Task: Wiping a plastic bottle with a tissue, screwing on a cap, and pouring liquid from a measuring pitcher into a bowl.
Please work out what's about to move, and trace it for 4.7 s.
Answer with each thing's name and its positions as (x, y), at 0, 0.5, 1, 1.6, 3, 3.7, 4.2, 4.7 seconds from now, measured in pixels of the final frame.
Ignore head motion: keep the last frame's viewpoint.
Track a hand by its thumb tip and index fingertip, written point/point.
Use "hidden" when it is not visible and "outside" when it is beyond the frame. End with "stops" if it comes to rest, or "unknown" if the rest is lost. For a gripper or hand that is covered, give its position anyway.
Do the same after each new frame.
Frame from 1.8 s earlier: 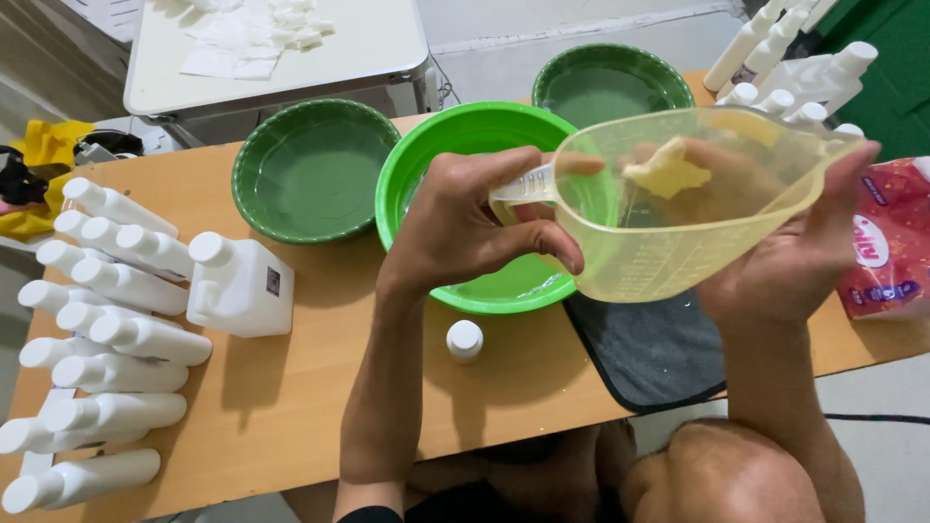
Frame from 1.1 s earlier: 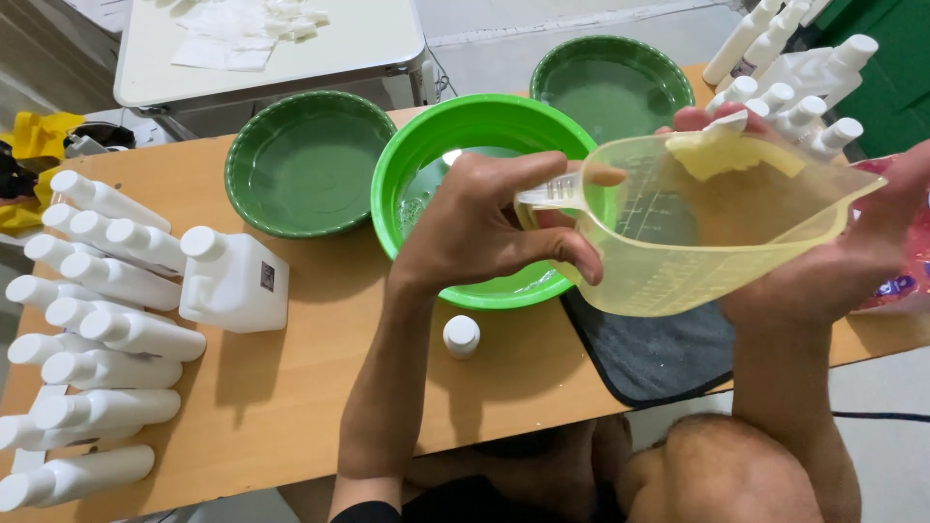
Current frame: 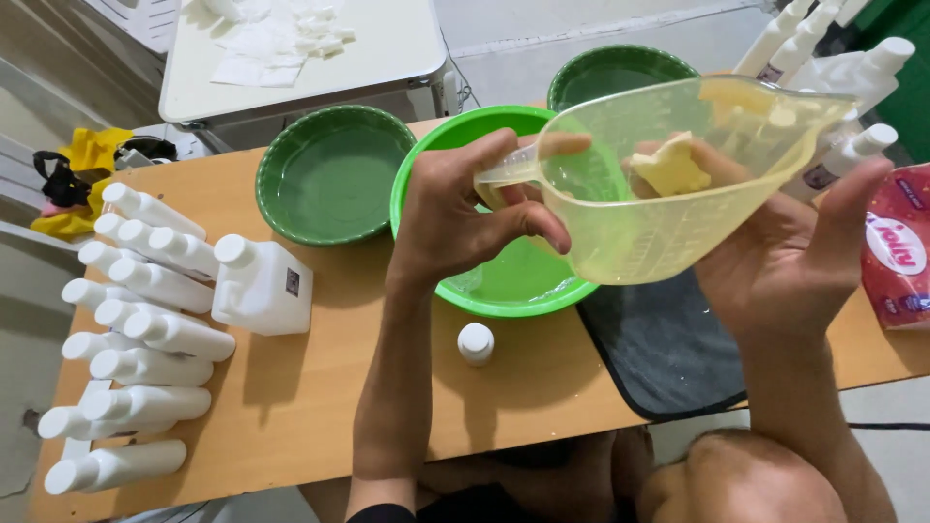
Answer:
translucent yellow measuring pitcher: (671, 174) (701, 212) (652, 168) (637, 152) (643, 144) (644, 145) (602, 133) (646, 164)
crumpled white tissue: (670, 166) (696, 168) (708, 148) (663, 152) (695, 146) (704, 156) (748, 148) (709, 155)
left hand: (577, 234)/(567, 176) (600, 260)/(571, 205) (575, 215)/(572, 152) (570, 215)/(551, 140) (580, 216)/(560, 133) (577, 221)/(554, 139) (561, 211)/(534, 124) (580, 234)/(567, 140)
right hand: (884, 180)/(696, 132) (917, 178)/(740, 105) (914, 187)/(712, 121) (813, 176)/(667, 140) (760, 178)/(711, 129) (708, 186)/(710, 145) (749, 170)/(780, 98) (720, 175)/(729, 128)

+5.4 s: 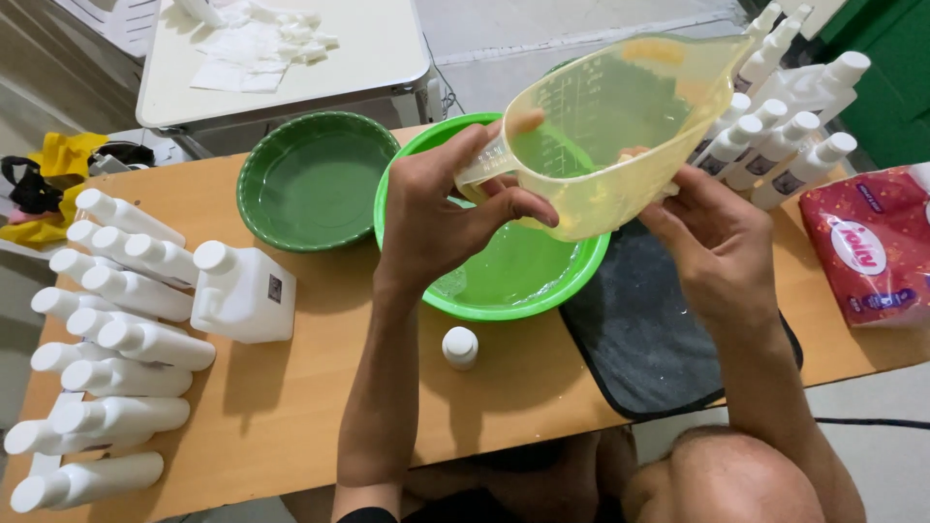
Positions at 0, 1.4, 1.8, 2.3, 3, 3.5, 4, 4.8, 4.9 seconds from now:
translucent yellow measuring pitcher: (613, 134) (644, 122) (647, 118) (636, 112) (643, 138) (648, 156) (649, 149) (643, 136) (646, 175)
crumpled white tissue: (654, 174) (670, 161) (678, 160) (688, 189) (704, 165) (743, 172) (705, 186) (719, 178) (744, 176)
left hand: (563, 206)/(537, 130) (574, 211)/(545, 138) (585, 205)/(559, 135) (575, 193)/(547, 125) (581, 218)/(556, 136) (583, 224)/(567, 157) (580, 213)/(564, 160) (592, 217)/(573, 150) (595, 240)/(580, 179)
right hand: (643, 208)/(641, 160) (683, 203)/(675, 146) (694, 193)/(691, 149) (709, 190)/(702, 162) (707, 183)/(729, 178) (736, 187)/(771, 174) (703, 189)/(723, 186) (701, 190)/(736, 152) (715, 183)/(761, 138)

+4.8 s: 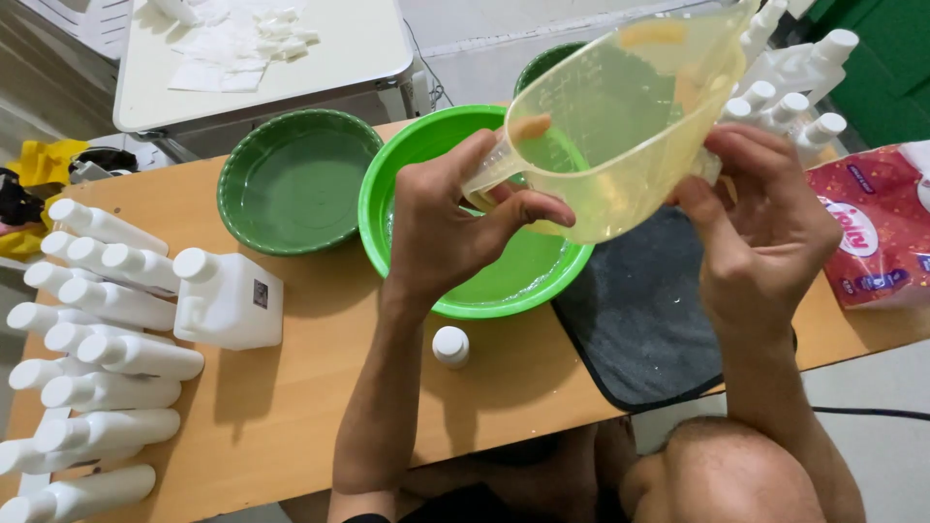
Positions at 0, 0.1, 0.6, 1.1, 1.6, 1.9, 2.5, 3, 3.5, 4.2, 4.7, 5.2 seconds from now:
translucent yellow measuring pitcher: (622, 123) (627, 165) (605, 141) (628, 182) (618, 117) (626, 217) (598, 194) (540, 204) (527, 193) (493, 185) (510, 204) (534, 230)
crumpled white tissue: (703, 164) (728, 161) (695, 171) (760, 159) (691, 179) (709, 179) (672, 195) (878, 194) (767, 176) (531, 158) (519, 157) (519, 170)
left hand: (573, 210)/(550, 141) (577, 234)/(559, 171) (545, 189)/(482, 195) (582, 271)/(573, 158) (552, 199)/(514, 89) (551, 270)/(569, 147) (493, 256)/(483, 192) (437, 266)/(426, 145) (439, 252)/(422, 154) (347, 108)/(460, 103) (396, 104)/(426, 145) (425, 113)/(515, 92)
right hand: (686, 177)/(720, 137) (699, 170)/(745, 121) (678, 179)/(719, 142) (737, 171)/(780, 127) (681, 185)/(713, 157) (740, 181)/(754, 147) (718, 189)/(683, 153) (924, 198)/(901, 188) (788, 156)/(785, 149) (546, 184)/(537, 127) (532, 184)/(523, 124) (536, 196)/(528, 138)

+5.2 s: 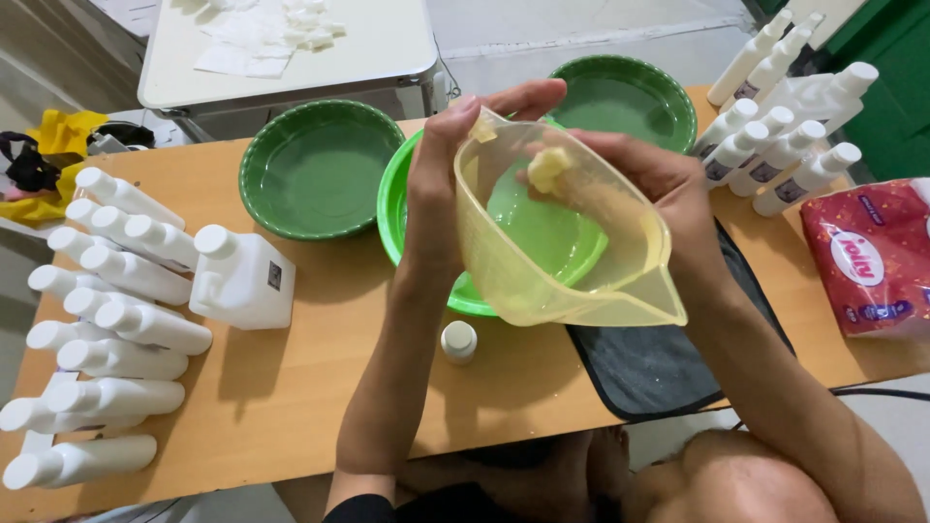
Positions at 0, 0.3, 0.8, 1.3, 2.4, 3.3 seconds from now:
translucent yellow measuring pitcher: (559, 227) (550, 232) (460, 140) (540, 154) (548, 152) (547, 167)
crumpled white tissue: (548, 169) (520, 195) (579, 156) (570, 169) (525, 214) (551, 190)
left hand: (467, 105)/(552, 93) (461, 105)/(546, 95) (306, 80)/(392, 62) (449, 106)/(477, 96) (485, 110)/(497, 144) (486, 122)/(502, 134)
right hand: (563, 194)/(559, 138) (530, 210)/(520, 168) (598, 167)/(590, 127) (552, 179)/(537, 161) (505, 218)/(502, 214) (541, 180)/(533, 186)

